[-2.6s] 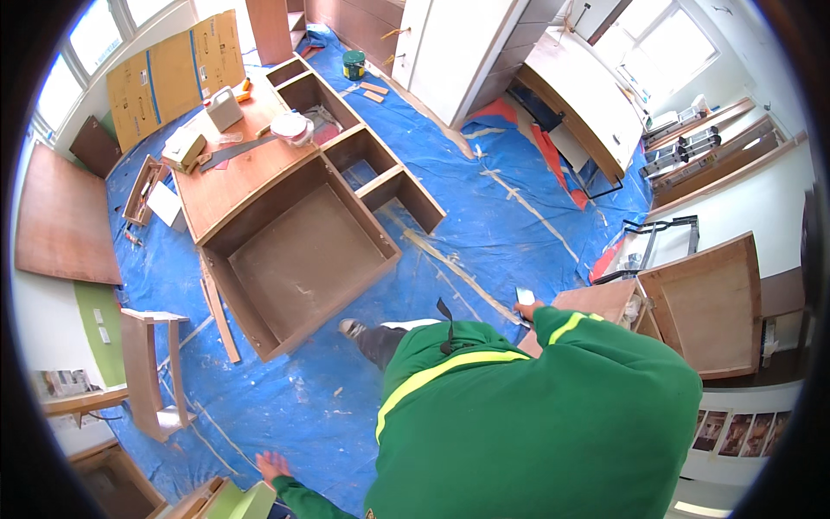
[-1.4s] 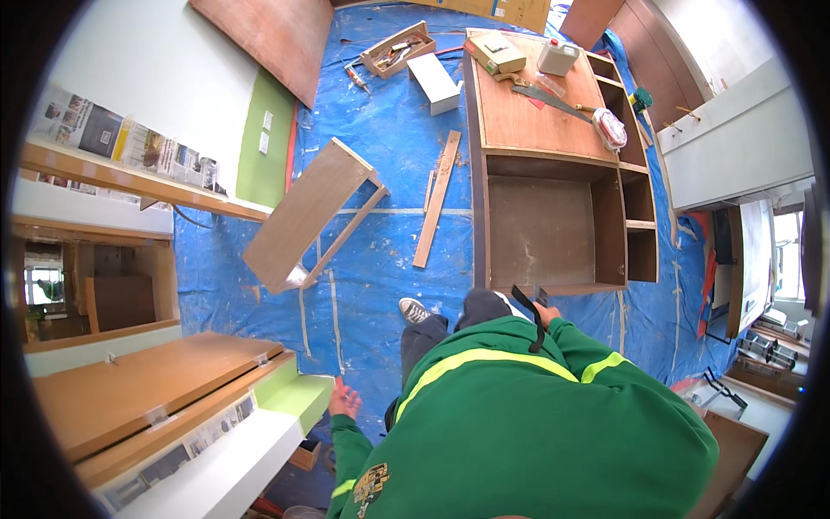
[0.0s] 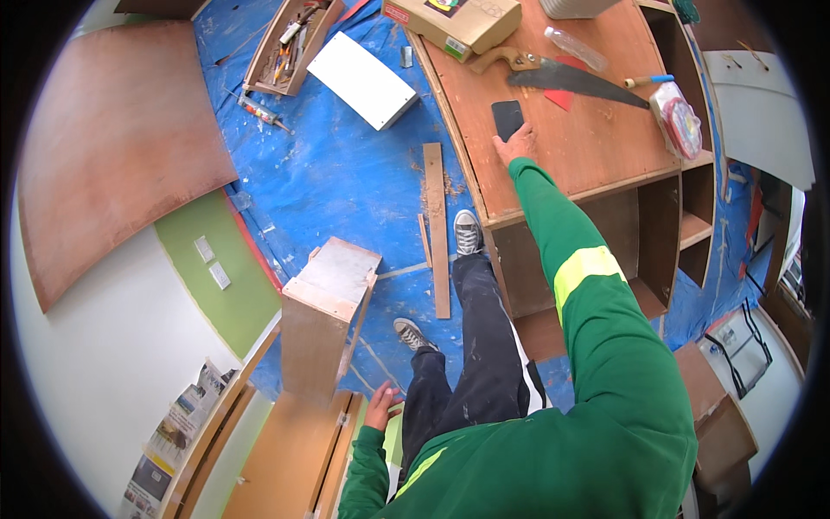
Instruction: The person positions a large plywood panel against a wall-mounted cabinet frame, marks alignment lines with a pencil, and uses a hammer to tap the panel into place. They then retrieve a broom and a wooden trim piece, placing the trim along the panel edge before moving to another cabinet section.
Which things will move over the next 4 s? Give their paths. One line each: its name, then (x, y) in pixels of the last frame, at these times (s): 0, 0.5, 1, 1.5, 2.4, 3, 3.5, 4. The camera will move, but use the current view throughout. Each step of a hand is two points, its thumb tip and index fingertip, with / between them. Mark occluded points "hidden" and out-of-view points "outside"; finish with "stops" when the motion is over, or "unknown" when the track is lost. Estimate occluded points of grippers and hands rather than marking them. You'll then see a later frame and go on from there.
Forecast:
left hand: (389, 390)/(388, 382) (371, 359)/(372, 346) (326, 366)/(334, 369) (344, 368)/(349, 358) (365, 381)/(362, 364) (250, 286)/(254, 279) (238, 238)/(243, 224) (248, 206)/(240, 204)
right hand: (495, 137)/(524, 126) (520, 238)/(550, 224) (497, 378)/(505, 377) (507, 380)/(511, 378) (537, 304)/(538, 300) (455, 255)/(463, 257) (296, 134)/(312, 132) (276, 94)/(283, 90)

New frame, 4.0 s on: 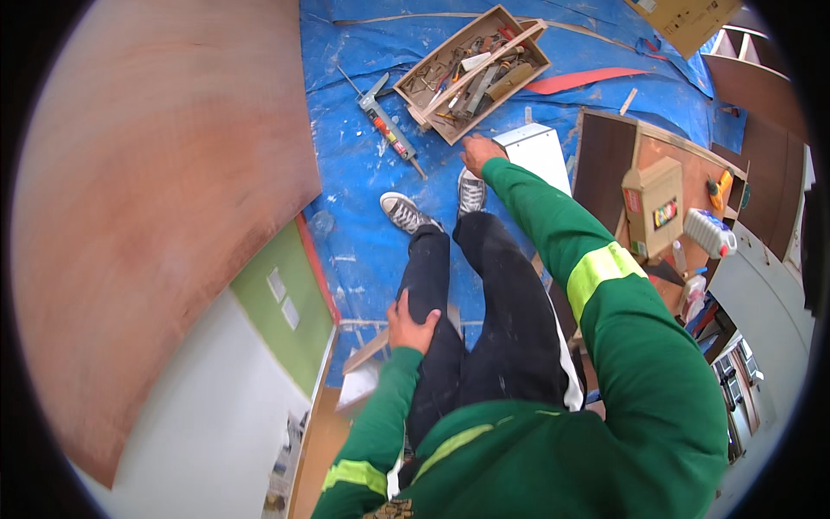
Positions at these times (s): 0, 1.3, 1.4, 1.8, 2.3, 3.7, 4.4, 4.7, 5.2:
short yellow pencil: hidden hidden (549, 297) (491, 424) hidden (452, 490) (494, 456) (528, 455) (566, 451)
left hand: (433, 314)/(401, 292) (411, 269)/(404, 251) (419, 258)/(419, 241) (365, 192)/(366, 180) (455, 218)/(447, 203) (545, 370)/(542, 363) (536, 415)/(535, 405) (557, 394)/(558, 388) (609, 397)/(607, 391)
right hand: (463, 153)/(469, 149) (520, 233)/(518, 233) (544, 294)/(545, 294) (505, 425)/(485, 421) (444, 435)/(442, 431) (458, 488)/(455, 484) (497, 455)/(494, 453) (458, 443)/(456, 443) (570, 448)/(568, 446)

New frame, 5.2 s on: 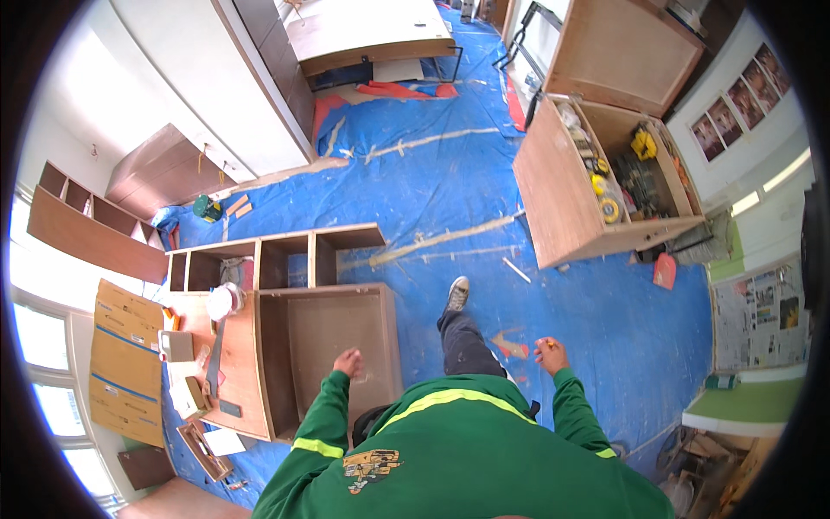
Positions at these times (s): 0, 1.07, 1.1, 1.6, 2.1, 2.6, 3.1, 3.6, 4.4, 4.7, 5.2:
short yellow pencil: (550, 344) hidden hidden hidden (417, 34) (378, 35) (385, 34) hidden hidden hidden hidden
large plywood panel: (353, 26) (353, 26) (353, 26) (353, 26) (353, 26) (353, 26) (353, 26) (346, 36) (349, 16) outside outside
left hand: (356, 354)/(357, 352) (320, 176)/(322, 183) (319, 167)/(320, 174) (334, 128)/(333, 135) (320, 78)/(316, 80) (328, 57)/(324, 56) (334, 63)/(325, 66) (352, 55)/(346, 58) (367, 33)/(364, 25) (368, 14)/(372, 1) outside
right hand: (537, 342)/(534, 346) (492, 163)/(491, 171) (488, 160)/(486, 167) (447, 121)/(447, 122) (409, 36)/(408, 38) (372, 36)/(372, 38) (381, 33)/(381, 37) (411, 50)/(417, 52) (417, 41)/(417, 48) outside outside

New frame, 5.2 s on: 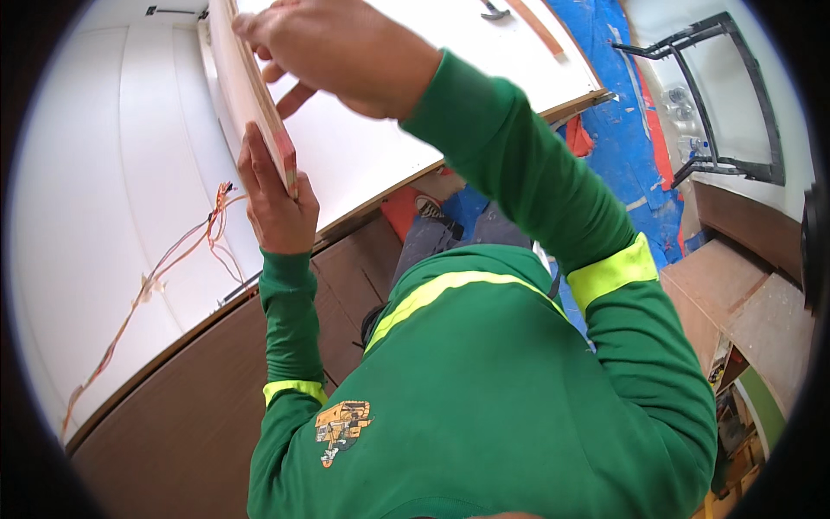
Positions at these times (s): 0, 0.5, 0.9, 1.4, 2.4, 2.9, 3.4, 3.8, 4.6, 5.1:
short yellow pencil: hidden (293, 85) (368, 65) hidden hidden hidden hidden hidden hidden hidden
large plywood panel: (243, 78) (230, 51) (259, 57) (357, 65) (368, 74) stops
left hand: (292, 172)/(256, 121) (296, 177)/(254, 139) (339, 151)/(310, 109) (504, 121)/(529, 101) (432, 138)/(445, 107) (500, 190)/(506, 193) (475, 204)/(476, 196) (439, 175)/(439, 175) (460, 220)/(454, 212) (406, 211)/(400, 199)
right hand: (247, 43)/(263, 39) (258, 67)/(249, 76) (343, 42)/(330, 48) (557, 106)/(551, 108) (496, 336)/(490, 335) (550, 385)/(548, 380) (548, 326)/(544, 324) (574, 301)/(570, 298) (576, 297)/(571, 297) (584, 287)/(581, 284)

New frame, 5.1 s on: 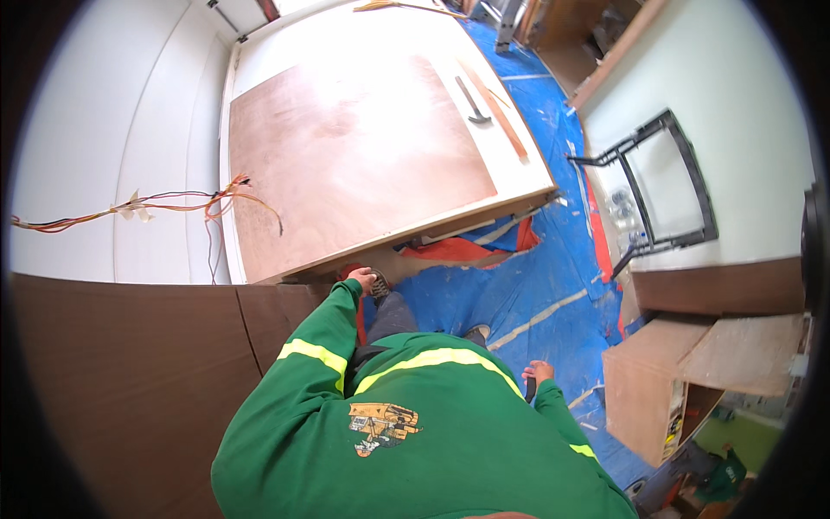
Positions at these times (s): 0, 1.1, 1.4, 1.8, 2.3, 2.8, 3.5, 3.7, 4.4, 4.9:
short yellow pencil: hidden hidden hidden hidden hidden hidden (478, 169) (418, 214) (406, 230) (406, 229)
large plywood panel: (353, 153) (350, 179) (348, 189) (365, 195) (345, 153) (358, 154) (376, 191) (377, 211) stops
left hand: (375, 276)/(370, 266) (330, 246)/(311, 249) (325, 244)/(304, 249) (340, 212)/(325, 199) (342, 214)/(325, 205) (333, 217)/(313, 211) (352, 201)/(334, 191) (352, 200)/(334, 190) unknown
right hand: (534, 363)/(530, 362) (510, 179)/(518, 183) (503, 181)/(509, 188) (500, 183)/(509, 189) (491, 172)/(499, 172) (491, 153)/(497, 158) (465, 162)/(468, 163) (410, 214)/(411, 216) (401, 232)/(403, 233) (401, 231)/(403, 233)

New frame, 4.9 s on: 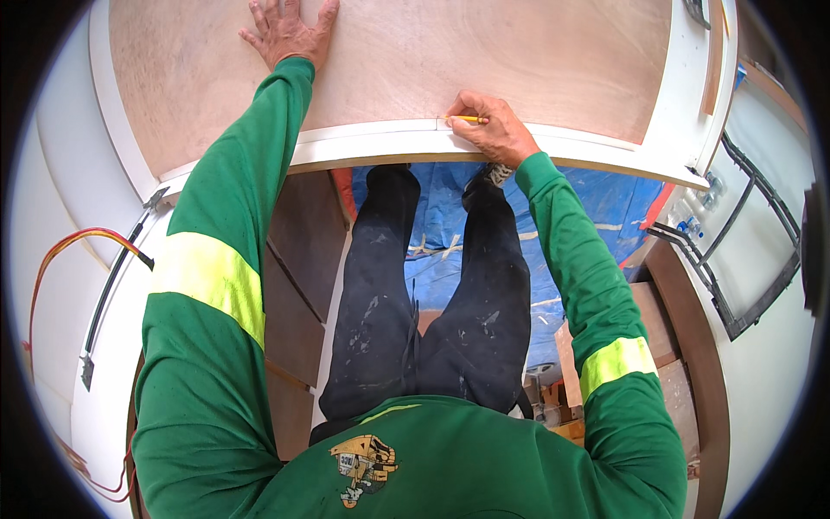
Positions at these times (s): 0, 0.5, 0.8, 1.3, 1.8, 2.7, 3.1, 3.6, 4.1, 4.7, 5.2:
short yellow pencil: (467, 118) (465, 117) (465, 116) (463, 120) (466, 121) (581, 298) (641, 243) hidden hidden hidden hidden
left hand: (335, 5)/outside (331, 5)/outside (331, 6)/outside (333, 4)/outside (333, 4)/outside (349, 294)/(359, 296) (380, 271)/(374, 261) (379, 253)/(379, 233) (353, 230)/(352, 207) (334, 216)/(338, 204) (322, 195)/(323, 184)
right hand: (454, 121)/(456, 119) (453, 120)/(455, 117) (452, 118)/(454, 117) (451, 121)/(453, 119) (458, 124)/(457, 118) (591, 287)/(589, 286) (641, 241)/(637, 238) (605, 271)/(601, 270) (598, 278)/(594, 275) (588, 289)/(578, 288) (647, 196)/(642, 186)

